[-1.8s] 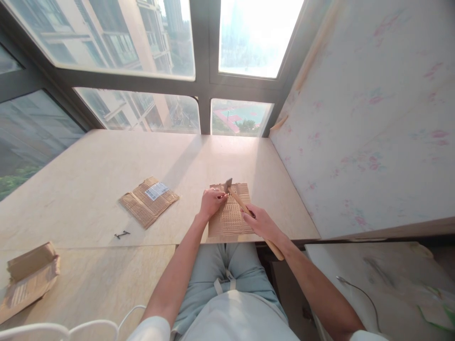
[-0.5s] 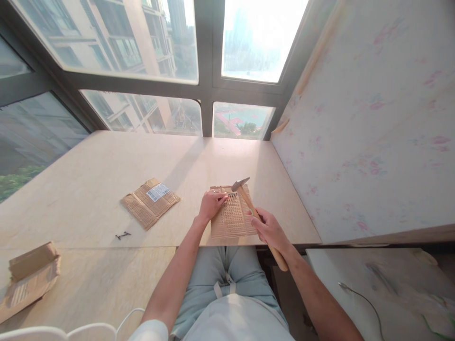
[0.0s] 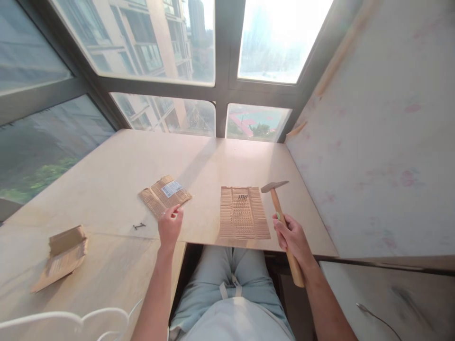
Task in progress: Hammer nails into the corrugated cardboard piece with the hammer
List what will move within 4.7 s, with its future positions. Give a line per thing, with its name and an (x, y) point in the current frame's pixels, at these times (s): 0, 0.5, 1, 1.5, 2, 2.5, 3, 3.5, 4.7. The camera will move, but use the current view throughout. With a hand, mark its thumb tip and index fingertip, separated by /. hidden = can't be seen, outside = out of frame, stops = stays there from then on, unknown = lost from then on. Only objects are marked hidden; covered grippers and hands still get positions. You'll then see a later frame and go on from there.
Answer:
wooden-handled hammer: (282, 220) (281, 220) (283, 223) (285, 226) (286, 228) (296, 235) (293, 232) (294, 234) (289, 228)
small dark nail: (135, 227) (134, 226) (133, 226) (125, 225) (205, 196) (236, 191) (238, 192) (240, 196) (240, 196)
right hand: (274, 220)/(274, 220) (274, 225)/(275, 223) (275, 225)/(276, 224) (277, 225)/(278, 224) (279, 228)/(278, 227) (289, 233)/(288, 233) (286, 232)/(285, 231) (286, 232)/(285, 232) (281, 229)/(280, 227)

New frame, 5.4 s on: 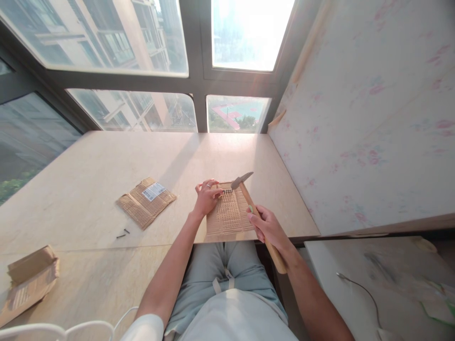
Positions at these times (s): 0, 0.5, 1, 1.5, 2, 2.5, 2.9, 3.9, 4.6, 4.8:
wooden-handled hammer: (255, 210) (242, 210) (242, 209) (241, 207) (242, 209) (242, 209) (244, 210) (257, 218) stops
small dark nail: (121, 236) (121, 236) (121, 236) (121, 236) (121, 236) (121, 236) (121, 236) (121, 236) (112, 237) (128, 225)
left hand: (219, 192)/(224, 194) (220, 192)/(223, 195) (221, 193)/(223, 194) (221, 193)/(223, 194) (221, 193)/(223, 194) (221, 193)/(223, 194) (221, 194)/(223, 191) (117, 241)/(119, 238) (113, 237)/(115, 234) (125, 226)/(128, 223)
right hand: (248, 214)/(248, 214) (237, 213)/(237, 215) (237, 213)/(236, 214) (238, 211)/(237, 215) (237, 212)/(237, 215) (238, 212)/(239, 216) (239, 214)/(238, 214) (249, 222)/(250, 217) stops

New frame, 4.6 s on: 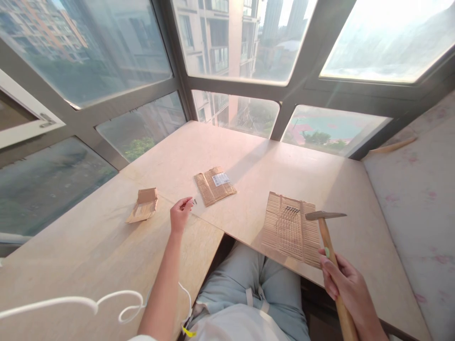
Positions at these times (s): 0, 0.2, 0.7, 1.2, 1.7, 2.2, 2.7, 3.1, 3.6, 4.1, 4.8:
wooden-handled hammer: (331, 256) (330, 256) (338, 265) (341, 270) (345, 273) (345, 271) (343, 270) (344, 270) (343, 270) (340, 260) (317, 239)
small dark nail: (191, 200) (205, 197) (245, 197) (281, 197) (285, 201) stops
left hand: (192, 200)/(192, 199) (205, 197)/(204, 195) (249, 201)/(246, 196) (285, 201)/(280, 198) (285, 203)/(289, 201) (285, 204)/(286, 201) (284, 205)/(284, 202) (285, 205)/(287, 205) (282, 204)/(284, 205) stops
right hand: (321, 256)/(317, 251) (321, 258)/(316, 251) (330, 263)/(322, 256) (333, 265)/(324, 258) (335, 267)/(328, 261) (336, 267)/(329, 262) (335, 267)/(328, 260) (335, 266)/(328, 260) (336, 267)/(328, 261) (332, 258)/(325, 252) (312, 241)/(307, 239)

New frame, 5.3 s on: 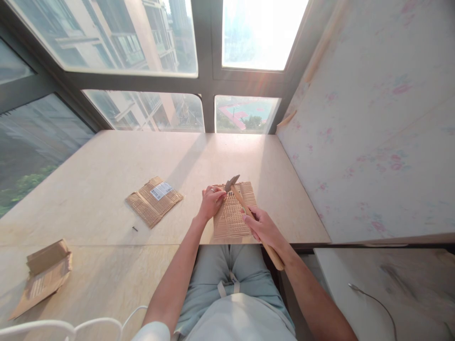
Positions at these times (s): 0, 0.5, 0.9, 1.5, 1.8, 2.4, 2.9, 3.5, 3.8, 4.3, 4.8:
wooden-handled hammer: (248, 211) (248, 213) (248, 212) (249, 213) (249, 213) (262, 221) (267, 218) (266, 219) (268, 220) (275, 224) (279, 227)
small dark nail: (135, 228) (135, 228) (135, 228) (135, 228) (135, 228) (135, 228) (135, 228) (132, 227) (137, 226) (210, 193) (222, 188)
left hand: (224, 195)/(227, 196) (226, 195)/(227, 197) (226, 195)/(226, 198) (226, 195)/(227, 197) (226, 195)/(227, 196) (185, 201)/(187, 198) (134, 240)/(129, 240) (129, 231)/(133, 232) (136, 225)/(138, 225) (213, 194)/(212, 194) (221, 193)/(223, 191)
right hand: (243, 216)/(242, 217) (242, 215)/(241, 217) (241, 216)/(240, 218) (244, 217)/(241, 218) (244, 218)/(241, 217) (255, 222)/(253, 219) (260, 220)/(259, 216) (258, 222)/(258, 218) (260, 221)/(259, 217) (268, 224)/(265, 220) (271, 226)/(269, 223)

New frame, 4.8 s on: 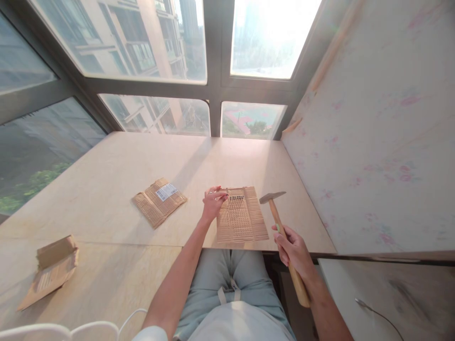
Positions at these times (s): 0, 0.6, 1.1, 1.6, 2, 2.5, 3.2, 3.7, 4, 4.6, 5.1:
wooden-handled hammer: (282, 234) (280, 234) (277, 232) (269, 226) (255, 217) (252, 219) stops
right hand: (275, 233)/(272, 229) (272, 234)/(269, 230) (270, 232)/(267, 229) (261, 225)/(258, 221) (251, 220)/(248, 217) (246, 222)/(243, 222) stops

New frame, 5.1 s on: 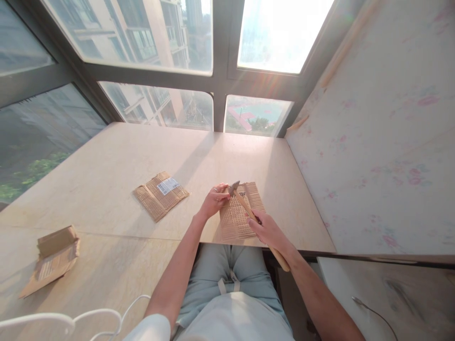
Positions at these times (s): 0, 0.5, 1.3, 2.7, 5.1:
wooden-handled hammer: (254, 217) (254, 216) (283, 220) (303, 246) (324, 199)
left hand: (228, 197)/(232, 199) (229, 198)/(232, 197) (225, 215)/(214, 203) (235, 203)/(231, 199) (251, 226)/(250, 222)
right hand: (247, 219)/(244, 219) (248, 218)/(245, 219) (274, 217)/(274, 217) (294, 240)/(290, 237) unknown

